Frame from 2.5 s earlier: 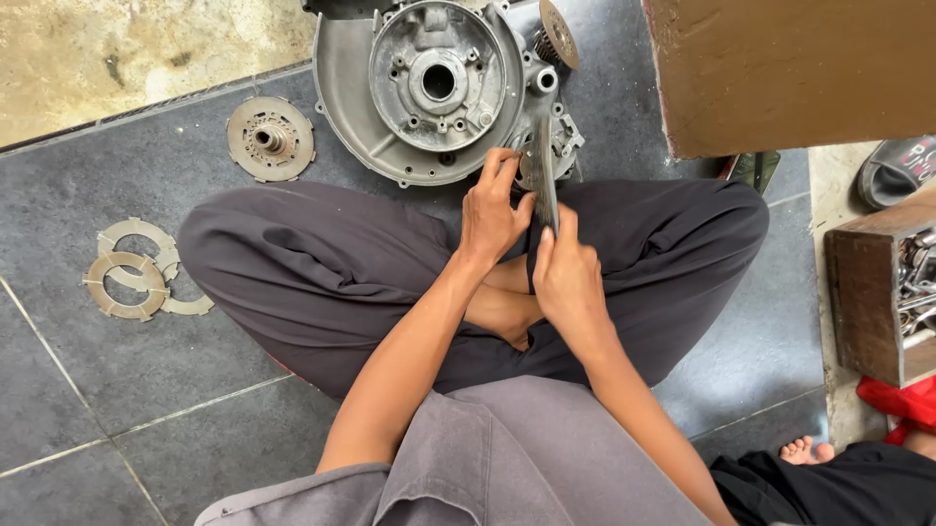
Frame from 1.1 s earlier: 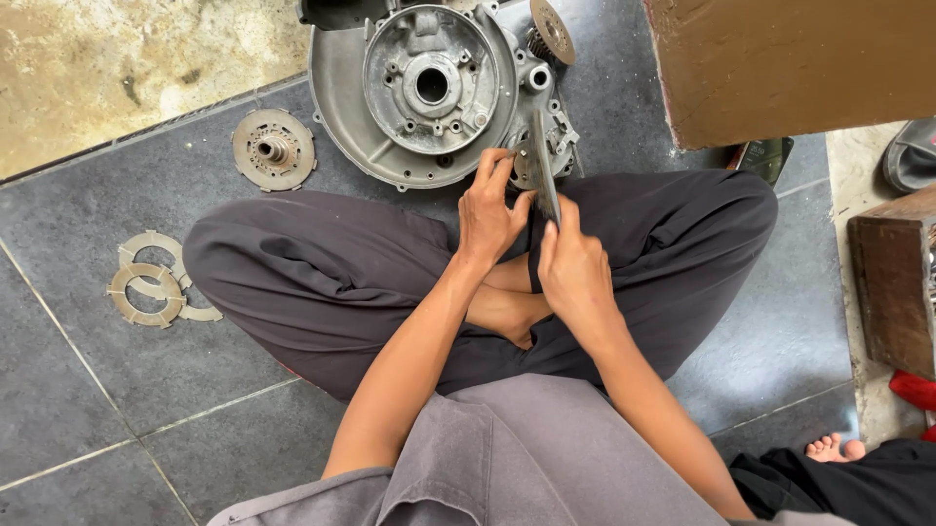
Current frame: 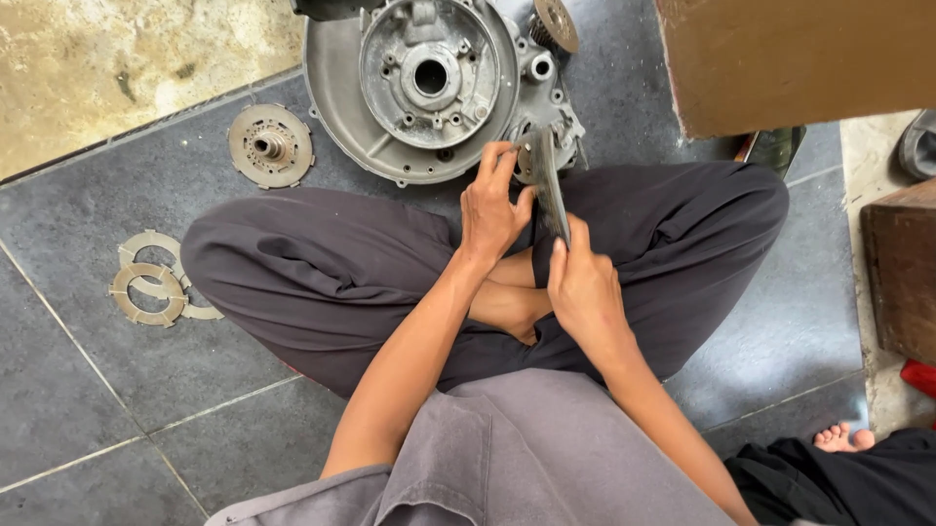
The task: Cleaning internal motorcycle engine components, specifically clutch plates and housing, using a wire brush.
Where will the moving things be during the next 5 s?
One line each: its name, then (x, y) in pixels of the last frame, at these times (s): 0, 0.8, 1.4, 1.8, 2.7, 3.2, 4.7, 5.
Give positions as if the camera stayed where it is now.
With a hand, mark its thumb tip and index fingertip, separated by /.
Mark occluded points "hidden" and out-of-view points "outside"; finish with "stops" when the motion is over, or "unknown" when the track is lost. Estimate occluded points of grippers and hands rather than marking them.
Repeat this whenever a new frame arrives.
wire brush with red handle: (559, 219) (553, 221) (552, 185) (555, 204) (554, 218) (554, 226) (570, 222) (620, 156)
left hand: (531, 182)/(521, 155) (530, 181)/(519, 152) (535, 179)/(518, 152) (535, 179)/(517, 152) (532, 178)/(515, 151) (531, 176)/(512, 147) (540, 176)/(494, 128) (540, 173)/(502, 133)
right hand: (562, 245)/(560, 220) (556, 247)/(553, 222) (551, 213)/(551, 189) (555, 227)/(555, 204) (556, 243)/(556, 222) (557, 251)/(554, 229) (555, 246)/(561, 219) (574, 187)/(612, 158)

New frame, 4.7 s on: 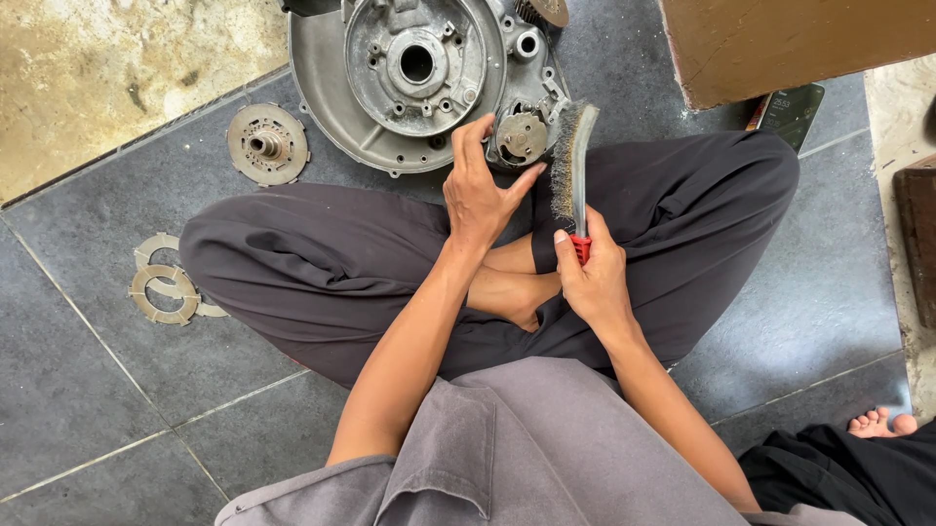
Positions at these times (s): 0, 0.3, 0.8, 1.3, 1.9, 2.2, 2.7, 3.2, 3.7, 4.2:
wire brush with red handle: (576, 207) (627, 136) (590, 90) (589, 95) (594, 128) (554, 175) (542, 173) (555, 171) (552, 171) (545, 177)
left hand: (544, 162)/(494, 115) (543, 159)/(503, 120) (544, 165)/(493, 136) (538, 171)/(503, 121) (550, 169)/(494, 141) (536, 174)/(496, 144) (531, 176)/(498, 118) (531, 175)/(508, 126) (537, 174)/(513, 101) (526, 170)/(512, 116)
right hand: (561, 233)/(568, 205) (580, 171)/(618, 138) (549, 115)/(582, 82) (551, 118)/(576, 90) (578, 170)/(591, 135) (551, 212)/(554, 168) (549, 210)/(549, 154) (558, 208)/(567, 148) (554, 213)/(571, 147) (555, 217)/(555, 154)

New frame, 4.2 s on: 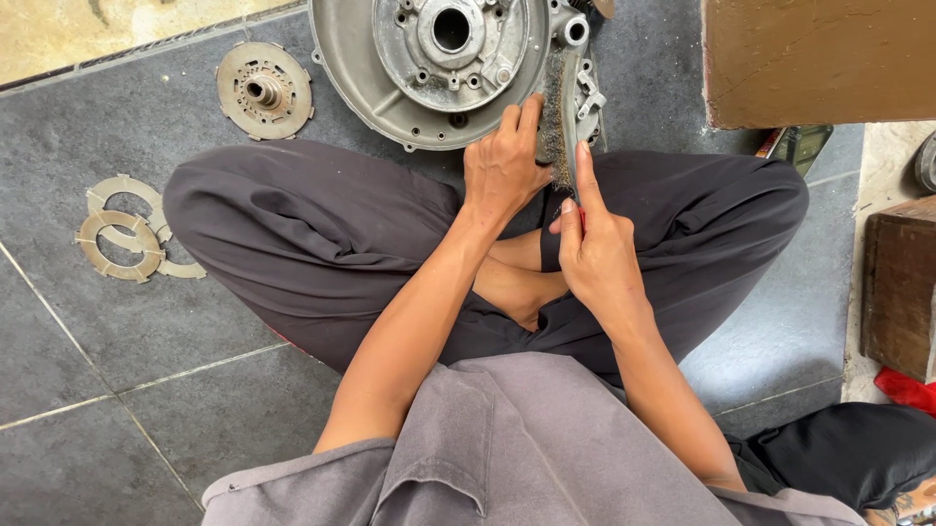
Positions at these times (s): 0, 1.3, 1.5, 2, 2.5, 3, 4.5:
wire brush with red handle: (569, 167) (559, 206) (561, 212) (559, 232) (562, 209) (555, 209) (564, 182)
right hand: (571, 210)/(584, 143) (569, 241)/(572, 182) (570, 247)/(573, 187) (566, 258)/(570, 200) (570, 245)/(581, 182) (561, 235)/(564, 180) (567, 216)/(570, 158)

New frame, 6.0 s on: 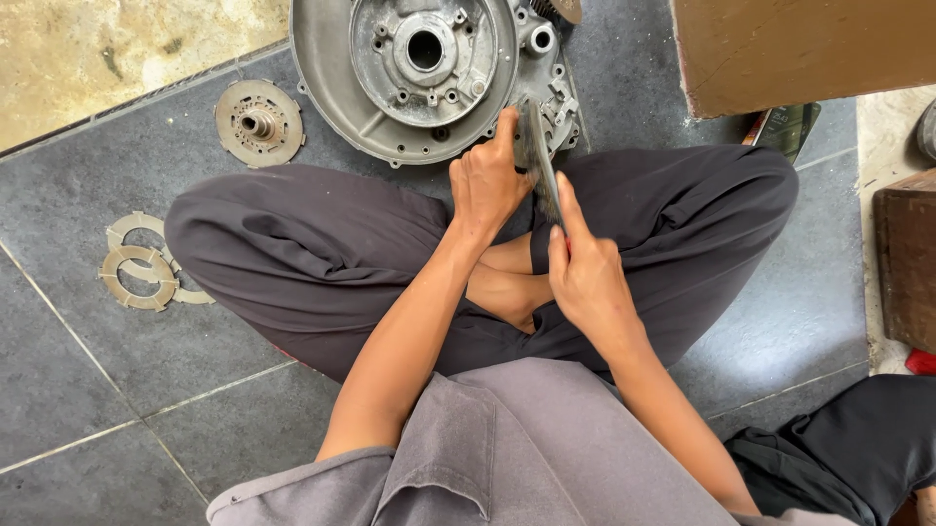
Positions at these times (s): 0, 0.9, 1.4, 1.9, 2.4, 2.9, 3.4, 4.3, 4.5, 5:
wire brush with red handle: (551, 200) (555, 214) (558, 193) (546, 194) (549, 213) (549, 216) (549, 215) (552, 223) (548, 212) (553, 202)
right hand: (558, 231)/(557, 173) (559, 241)/(557, 185) (557, 226)/(561, 168) (554, 231)/(556, 171) (558, 247)/(556, 187) (555, 247)/(555, 188) (558, 242)/(554, 186) (556, 254)/(557, 196) (553, 241)/(551, 184) (558, 236)/(554, 178)

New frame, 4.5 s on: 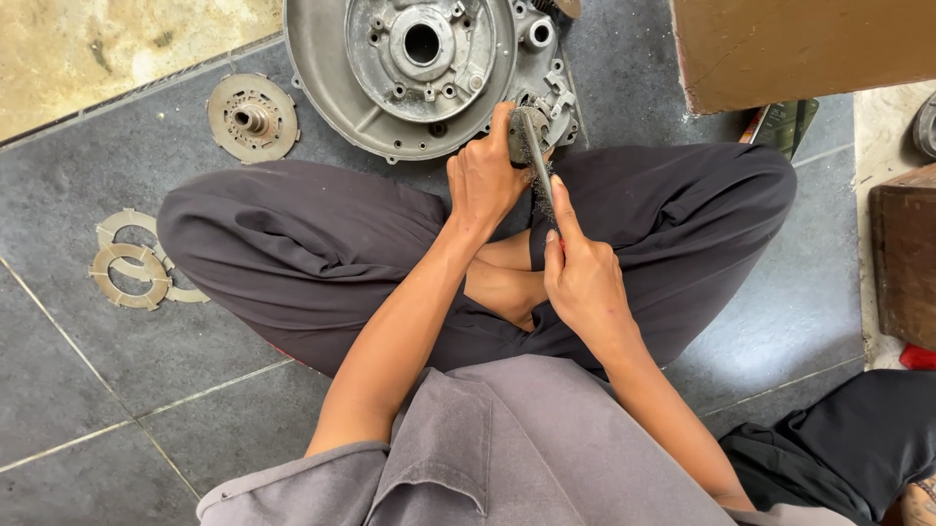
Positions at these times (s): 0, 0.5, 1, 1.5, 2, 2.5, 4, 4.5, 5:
right hand: (555, 236)/(553, 179) (561, 231)/(556, 173) (561, 236)/(558, 178) (558, 240)/(558, 186) (568, 250)/(567, 197) (570, 249)/(567, 197) (550, 220)/(542, 164) (570, 234)/(570, 182) (561, 249)/(565, 193)

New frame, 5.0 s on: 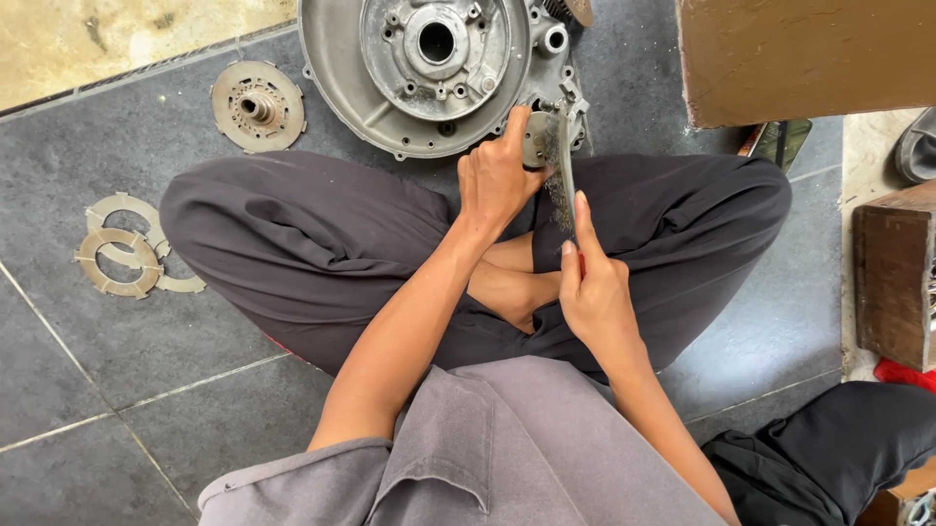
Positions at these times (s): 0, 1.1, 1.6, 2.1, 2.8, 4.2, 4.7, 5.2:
wire brush with red handle: (567, 213) (581, 235) (622, 206) (623, 193) (641, 179) (641, 179) (643, 176) (634, 175)
metal gear selector with round plate: (544, 134) (541, 132) (527, 140) (597, 44) (645, 15) (631, 37) stops
left hand: (545, 160)/(525, 115) (552, 157)/(524, 115) (557, 160)/(510, 119) (610, 79)/(567, 34) (658, 32)/(611, 24) (544, 11)/outside unknown
right hand: (573, 249)/(580, 193) (588, 261)/(589, 215) (616, 235)/(634, 194) (611, 217)/(632, 172) (631, 206)/(652, 168) (631, 211)/(646, 167) (635, 200)/(656, 165) (626, 199)/(647, 164)

